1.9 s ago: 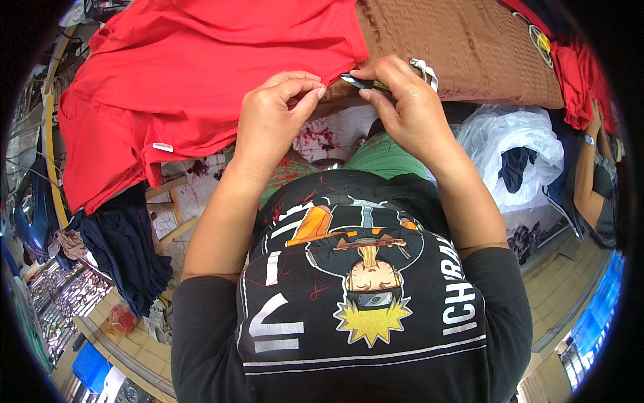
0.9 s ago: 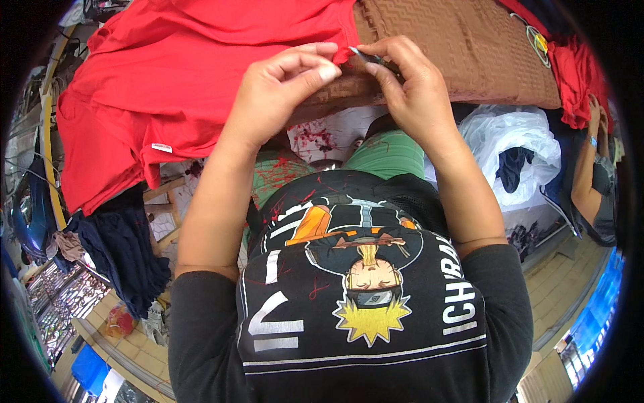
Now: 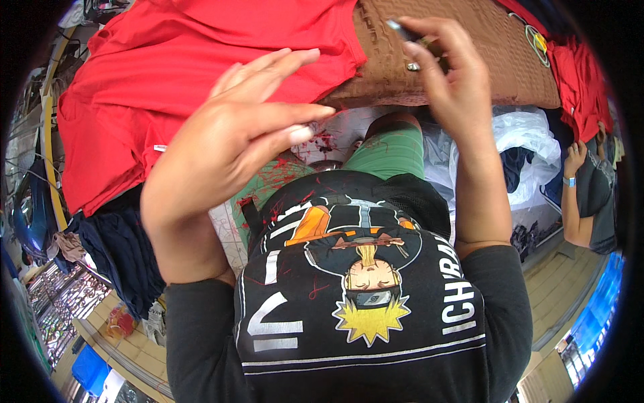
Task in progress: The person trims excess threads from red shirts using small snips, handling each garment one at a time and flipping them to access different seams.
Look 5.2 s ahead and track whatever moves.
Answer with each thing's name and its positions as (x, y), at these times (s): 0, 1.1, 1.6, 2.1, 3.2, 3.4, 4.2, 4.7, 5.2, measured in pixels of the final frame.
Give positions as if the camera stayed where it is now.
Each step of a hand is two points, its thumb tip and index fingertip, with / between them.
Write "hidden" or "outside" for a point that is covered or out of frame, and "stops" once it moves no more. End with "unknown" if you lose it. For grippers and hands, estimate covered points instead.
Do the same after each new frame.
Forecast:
red shirt with logo patch: (231, 55) (223, 56) (216, 59) (216, 59) (213, 56) (214, 56) (217, 53) (219, 53) (222, 55)
small yellow-handled thread snips: (415, 38) (393, 50) (385, 60) (382, 53) (393, 50) (386, 49) (388, 64) (383, 55) (388, 58)
left hand: (303, 135)/(309, 127) (349, 58)/(352, 47) (344, 48)/(338, 38) (343, 48)/(339, 40) (343, 35)/(343, 30) (345, 35)/(344, 32) (332, 83)/(328, 79) (335, 65)/(331, 53) (349, 77)/(346, 56)
right hand: (410, 48)/(405, 28) (372, 49)/(373, 46) (358, 57)/(358, 53) (359, 56)/(360, 56) (386, 56)/(382, 39) (382, 56)/(378, 39) (390, 65)/(369, 41) (358, 59)/(362, 53) (363, 63)/(364, 77)

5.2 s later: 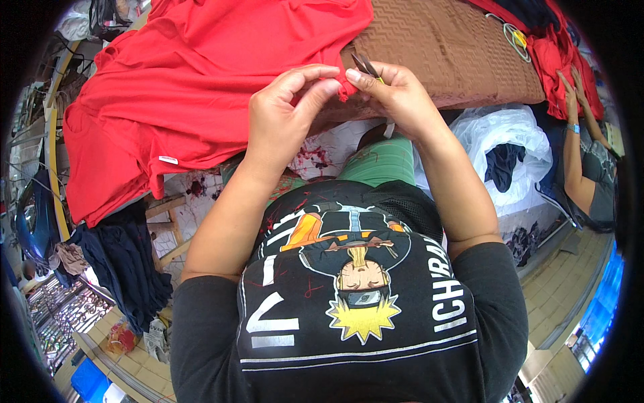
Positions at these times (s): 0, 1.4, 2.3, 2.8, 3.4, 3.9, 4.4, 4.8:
small yellow-handled thread snips: (369, 70) (379, 83) (444, 58) (366, 93) (368, 78) (375, 84) (365, 84) (397, 72)
left hand: (334, 88)/(331, 69) (333, 81)/(333, 80) (327, 105)/(335, 88) (321, 92)/(319, 83) (336, 89)/(331, 60) (325, 74)/(325, 74) (343, 106)/(336, 99) (323, 99)/(329, 81)
right hand: (346, 75)/(348, 88) (367, 93)/(373, 75) (426, 68)/(426, 47) (346, 96)/(345, 88) (345, 83)/(341, 74) (359, 93)/(361, 73) (364, 91)/(367, 77) (383, 79)/(386, 57)

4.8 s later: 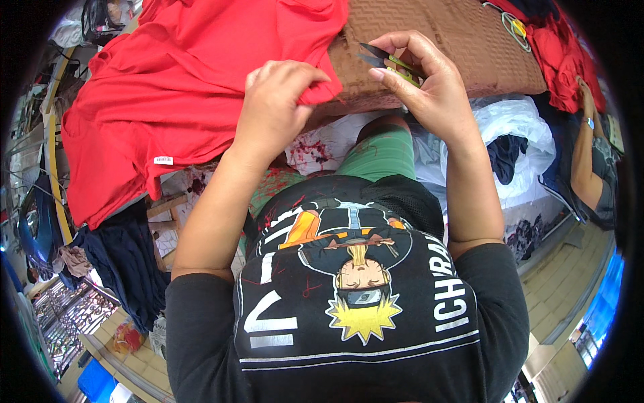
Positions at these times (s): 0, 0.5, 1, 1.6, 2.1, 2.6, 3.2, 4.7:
red shirt with logo patch: (215, 66) (209, 65) (207, 64) (209, 63) (211, 61) (211, 60) (233, 49) (295, 29)
small yellow-handled thread snips: (390, 62) (367, 64) (347, 69) (357, 64) (353, 68) (351, 73) (398, 32) (507, 47)
left hand: (316, 92)/(321, 74) (307, 76)/(315, 71) (303, 77)/(312, 71) (303, 77)/(312, 73) (306, 78)/(313, 73) (305, 80)/(314, 75) (322, 149)/(330, 133) (249, 62)/(252, 34)
right hand: (377, 70)/(379, 47) (358, 76)/(352, 55) (339, 83)/(328, 64) (345, 80)/(336, 60) (343, 83)/(336, 66) (341, 85)/(335, 68) (389, 41)/(389, 22) (481, 42)/(474, 33)

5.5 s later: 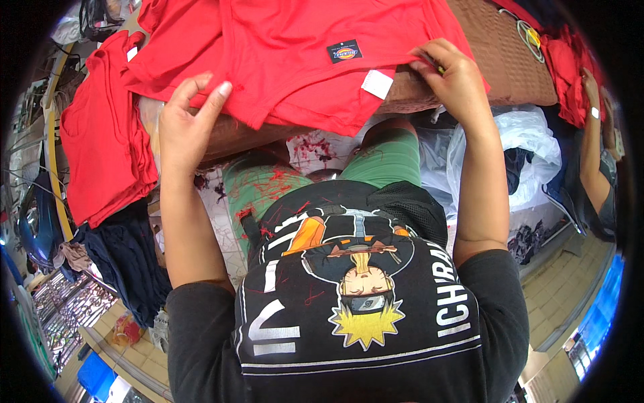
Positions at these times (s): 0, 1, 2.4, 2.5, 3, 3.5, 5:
small yellow-handled thread snips: (433, 62) (373, 89) (369, 79) (377, 75) (378, 86) (373, 87) (369, 70)
left hand: (223, 83)/(216, 80) (342, 96)/(344, 69) (350, 83)/(345, 74) (349, 80)/(345, 75) (347, 72)/(346, 78) (347, 73)/(345, 78) (340, 91)/(320, 57)
right hand: (421, 58)/(422, 44) (361, 93)/(360, 74) (363, 83)/(363, 67) (365, 78)/(369, 61) (373, 95)/(379, 83) (373, 94)/(377, 79) (365, 73)/(356, 59)

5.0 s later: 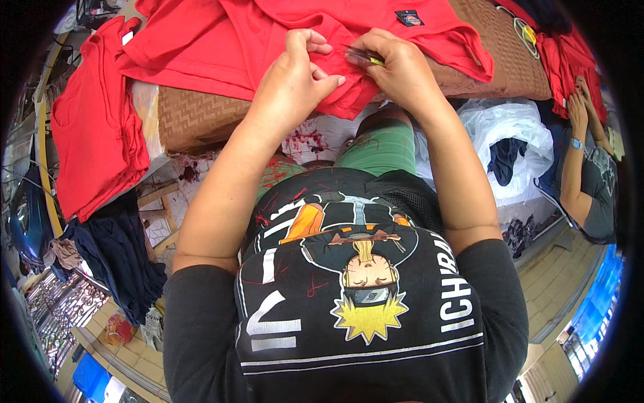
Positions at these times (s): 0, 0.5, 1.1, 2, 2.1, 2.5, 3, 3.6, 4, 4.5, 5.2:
red shirt with logo patch: (284, 32) (290, 33) (288, 39) (290, 39) (290, 40) (290, 40) (287, 49) (287, 43) stops
small yellow-handled thread snips: (367, 56) (361, 57) (385, 71) (372, 68) (382, 73) (370, 73) (421, 53) (362, 70) (365, 70) (364, 73) (342, 82)
left hand: (338, 75)/(320, 41) (343, 75)/(334, 67) (334, 68)/(333, 64) (342, 76)/(336, 72) (340, 73)/(338, 72) (339, 68)/(341, 63) (213, 141)/(217, 139) (314, 85)/(311, 77) (286, 86)/(281, 64) (304, 76)/(310, 64) (302, 100)/(299, 93)
right hand: (364, 59)/(354, 45) (357, 62)/(349, 45) (369, 76)/(365, 59) (359, 75)/(365, 62) (367, 80)/(376, 70) (361, 80)/(366, 70) (402, 64)/(404, 43) (343, 78)/(348, 69) (347, 80)/(351, 72) (348, 82)/(352, 74) (338, 90)/(336, 75)

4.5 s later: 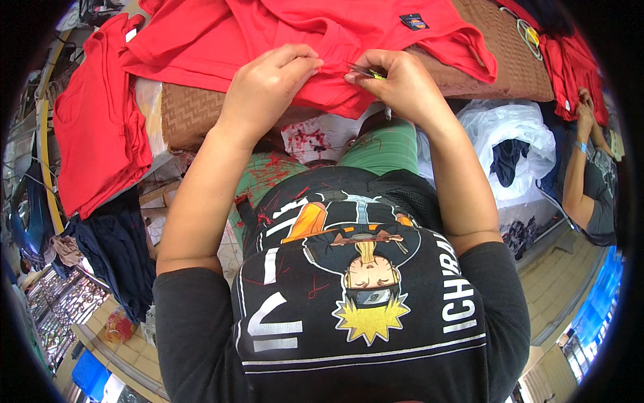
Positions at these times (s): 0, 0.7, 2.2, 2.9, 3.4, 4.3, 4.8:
red shirt with logo patch: (292, 36) (291, 41) (294, 41) (295, 40) (292, 40) (289, 13) (290, 3)
small yellow-handled thread snips: (368, 73) (347, 81) (348, 86) (349, 87) (338, 84) (384, 58) (436, 3)
left hand: (309, 74)/(314, 62) (306, 98)/(303, 91) (314, 96)/(313, 87) (315, 95)/(312, 87) (314, 103)/(313, 93) (294, 56)/(295, 40) (313, 34)/(319, 33)
right hand: (352, 81)/(356, 73) (342, 89)/(341, 74) (350, 94)/(345, 80) (351, 96)/(346, 78) (341, 91)/(343, 79) (361, 65)/(364, 31) (400, 8)/(400, 12)

